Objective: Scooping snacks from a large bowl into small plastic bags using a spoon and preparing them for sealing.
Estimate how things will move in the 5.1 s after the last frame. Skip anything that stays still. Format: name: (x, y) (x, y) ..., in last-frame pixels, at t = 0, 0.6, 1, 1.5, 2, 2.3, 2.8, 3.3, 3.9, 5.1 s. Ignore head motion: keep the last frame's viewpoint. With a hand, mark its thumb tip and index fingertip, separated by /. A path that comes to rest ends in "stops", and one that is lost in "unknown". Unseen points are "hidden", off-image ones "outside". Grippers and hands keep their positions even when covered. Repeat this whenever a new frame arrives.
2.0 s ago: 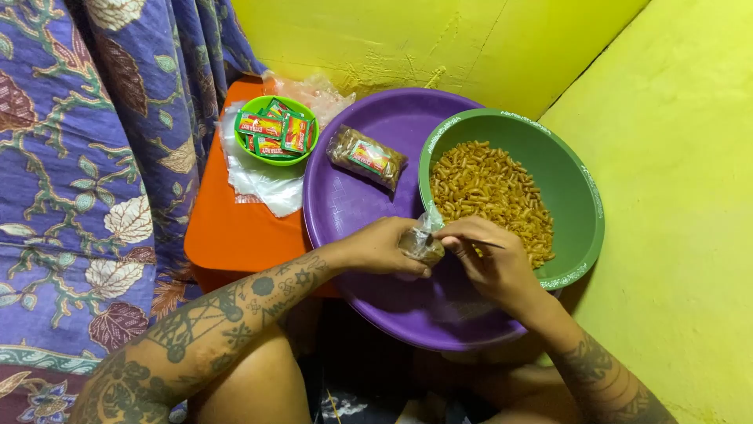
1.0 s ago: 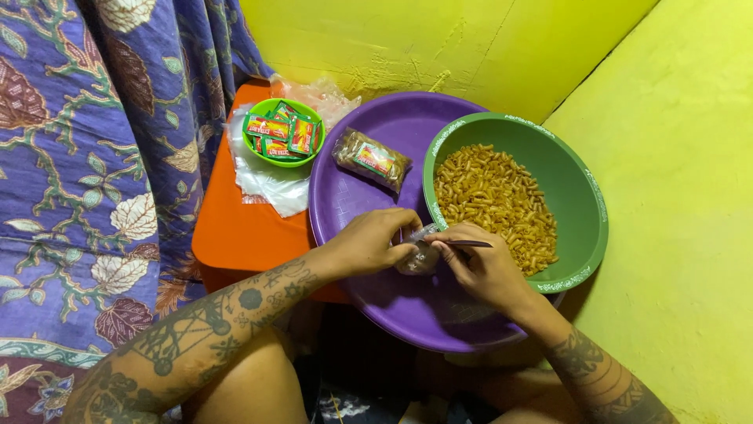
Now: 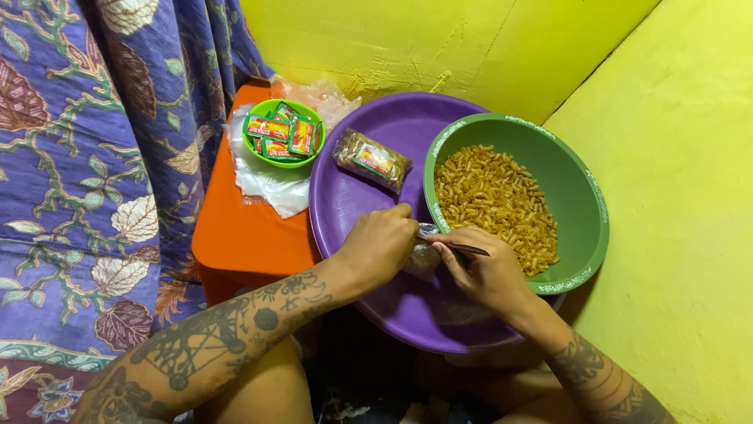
small clear plastic snack bag: (422, 252) (426, 252) (422, 256) (424, 258) (421, 260) (422, 260) (422, 258) (416, 250) (420, 264) (385, 195)
metal spoon: (449, 245) (452, 254) (445, 263) (449, 266) (446, 266) (452, 260) (442, 265) (440, 275) (476, 271) (525, 211)
left hand: (409, 233)/(403, 239) (411, 255)/(430, 237) (412, 253)/(436, 228) (413, 247)/(438, 223) (408, 249)/(434, 227) (406, 248)/(433, 227) (410, 250)/(435, 230) (416, 275)/(418, 207) (416, 307)/(423, 265) (399, 225)/(402, 194)
right hand: (439, 246)/(431, 238) (441, 248)/(428, 244) (443, 260)/(423, 253) (442, 259)/(423, 248) (431, 259)/(421, 251) (436, 255)/(423, 243) (433, 262)/(420, 252) (429, 269)/(421, 263) (449, 259)/(434, 254) (525, 220)/(525, 221)

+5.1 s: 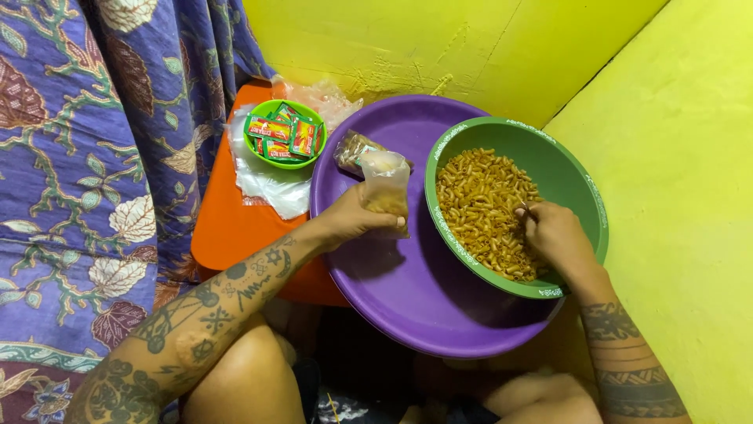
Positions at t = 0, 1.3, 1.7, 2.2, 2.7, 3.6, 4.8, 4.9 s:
small clear plastic snack bag: (385, 196) (399, 197) (403, 203) (413, 213) (429, 239) (413, 246) (420, 255) (417, 254)
metal spoon: (527, 213) (542, 197) (555, 193) (553, 190) (539, 187) (453, 241) (450, 247) (449, 250)
left hand: (399, 225)/(402, 194) (416, 231)/(408, 205) (419, 233)/(415, 207) (422, 243)/(418, 221) (432, 270)/(425, 252) (428, 270)/(426, 243) (418, 257)/(439, 239) (421, 257)/(439, 239)
right hand: (527, 221)/(527, 223) (526, 198)/(518, 211) (542, 192)/(528, 195) (541, 188)/(528, 192) (529, 184)/(511, 189) (440, 242)/(431, 237) (448, 248)/(441, 241) (437, 253)/(430, 246)

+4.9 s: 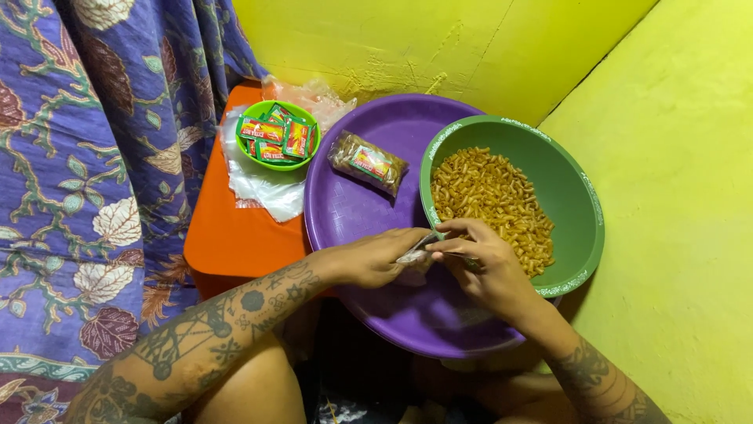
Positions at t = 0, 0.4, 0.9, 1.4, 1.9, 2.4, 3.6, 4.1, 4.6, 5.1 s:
small clear plastic snack bag: (415, 257) (410, 259) (408, 262) (403, 251) (411, 245) (412, 248) (417, 239) (416, 243) (417, 244) (398, 212)
metal spoon: (447, 253) (442, 258) (450, 250) (465, 244) (471, 238) (455, 245) (484, 228) (470, 244) (465, 246) (545, 188)
left hand: (420, 261)/(437, 242) (401, 292)/(418, 231) (392, 297)/(416, 263) (409, 298)/(423, 251) (414, 284)/(421, 248) (416, 289)/(425, 251) (419, 284)/(425, 248) (421, 290)/(427, 257) (429, 291)/(434, 257) (412, 248)/(410, 216)
right hand: (436, 256)/(429, 249) (435, 259)/(423, 254) (441, 251)/(429, 250) (451, 247)/(443, 238) (469, 234)/(456, 233) (443, 249)/(434, 246) (462, 229)/(456, 223) (442, 247)/(435, 239) (442, 247)/(434, 241) (545, 181)/(533, 178)

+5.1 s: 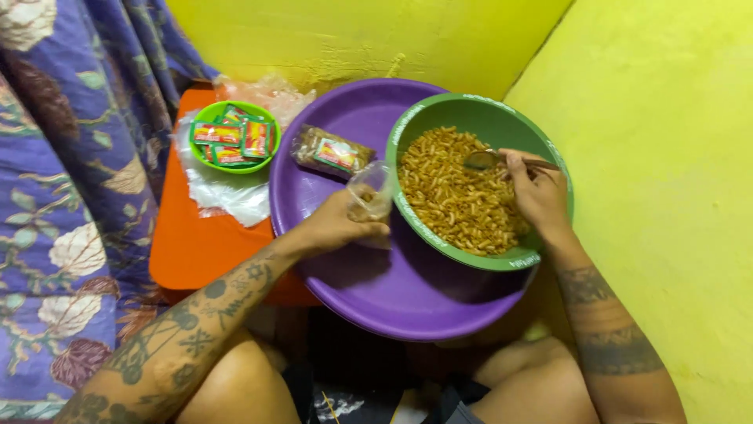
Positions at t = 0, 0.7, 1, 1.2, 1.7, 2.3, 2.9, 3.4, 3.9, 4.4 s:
small clear plastic snack bag: (371, 200) (366, 195) (372, 206) (382, 216) (397, 230) (389, 236) (399, 241) (390, 232) (391, 228) (386, 232)
metal spoon: (512, 161) (526, 166) (527, 166) (521, 165) (442, 207) (423, 242) (443, 247) (422, 234) (432, 223) (421, 235)
left hand: (387, 234)/(383, 203) (387, 231)/(382, 199) (390, 248)/(390, 215) (393, 254)/(394, 224) (403, 273)/(403, 238) (397, 279)/(401, 247) (405, 285)/(405, 244) (395, 268)/(400, 242) (394, 268)/(397, 240) (391, 267)/(395, 233)
right hand: (511, 155)/(500, 153) (525, 163)/(509, 171) (529, 161)/(511, 167) (520, 158)/(502, 164) (423, 211)/(425, 209) (409, 242)/(398, 235) (410, 237)/(405, 233) (408, 240)/(405, 233) (415, 222)/(408, 222) (402, 238)/(394, 232)

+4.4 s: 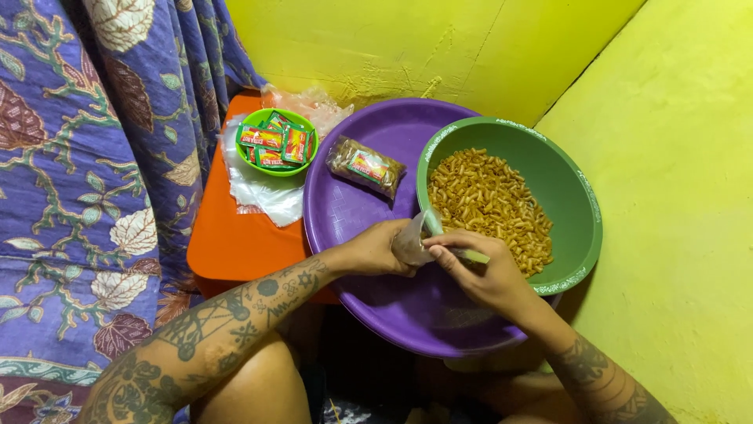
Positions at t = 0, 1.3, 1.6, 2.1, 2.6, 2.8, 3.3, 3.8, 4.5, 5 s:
small clear plastic snack bag: (413, 243) (416, 238) (417, 237) (417, 239) (411, 229) (403, 210) (409, 221) (412, 229) (413, 243) (412, 247)
metal spoon: (451, 249) (456, 242) (457, 243) (460, 242) (489, 212) (524, 184) (532, 195) (537, 192) (447, 266) (451, 264)
left hand: (415, 277)/(421, 245) (413, 271)/(418, 242) (416, 275)/(424, 246) (414, 275)/(423, 245) (411, 264)/(419, 228) (411, 251)/(413, 212) (419, 258)/(417, 226) (426, 271)/(423, 240) (420, 280)/(415, 246) (418, 283)/(423, 251)
right hand: (432, 249)/(424, 243) (439, 245)/(429, 239) (441, 243)/(430, 237) (446, 240)/(434, 233) (490, 205)/(475, 206) (533, 175)/(518, 181) (540, 179)/(524, 189) (550, 174)/(532, 187) (430, 262)/(421, 254) (436, 263)/(420, 252)

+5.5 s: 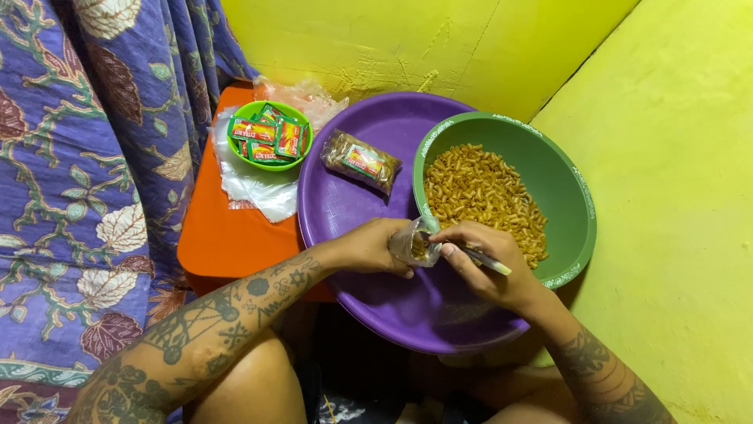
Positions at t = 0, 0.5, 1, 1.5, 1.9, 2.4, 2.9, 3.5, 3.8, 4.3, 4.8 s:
small clear plastic snack bag: (415, 244) (413, 243) (419, 248) (417, 238) (417, 241) (414, 239) (417, 257) (420, 233) (406, 229) (322, 137) (300, 123)
metal spoon: (464, 249) (460, 246) (469, 242) (468, 245) (469, 246) (467, 247) (465, 253) (477, 246) (485, 233) (531, 184) (542, 194)
left hand: (413, 279)/(417, 248) (412, 276)/(414, 247) (417, 280)/(419, 248) (416, 270)/(413, 243) (417, 270)/(413, 246) (417, 267)/(416, 243) (417, 297)/(425, 268) (424, 262)/(427, 236) (411, 258)/(413, 232) (365, 165)/(345, 147) (342, 142)/(318, 127)
right hand: (446, 248)/(433, 239) (443, 246)/(441, 243) (449, 247)/(449, 244) (448, 250)/(448, 246) (449, 250)/(448, 245) (447, 249)/(445, 244) (442, 254)/(441, 257) (452, 244)/(451, 236) (468, 229)/(458, 222) (541, 170)/(524, 179) (535, 186)/(528, 192)

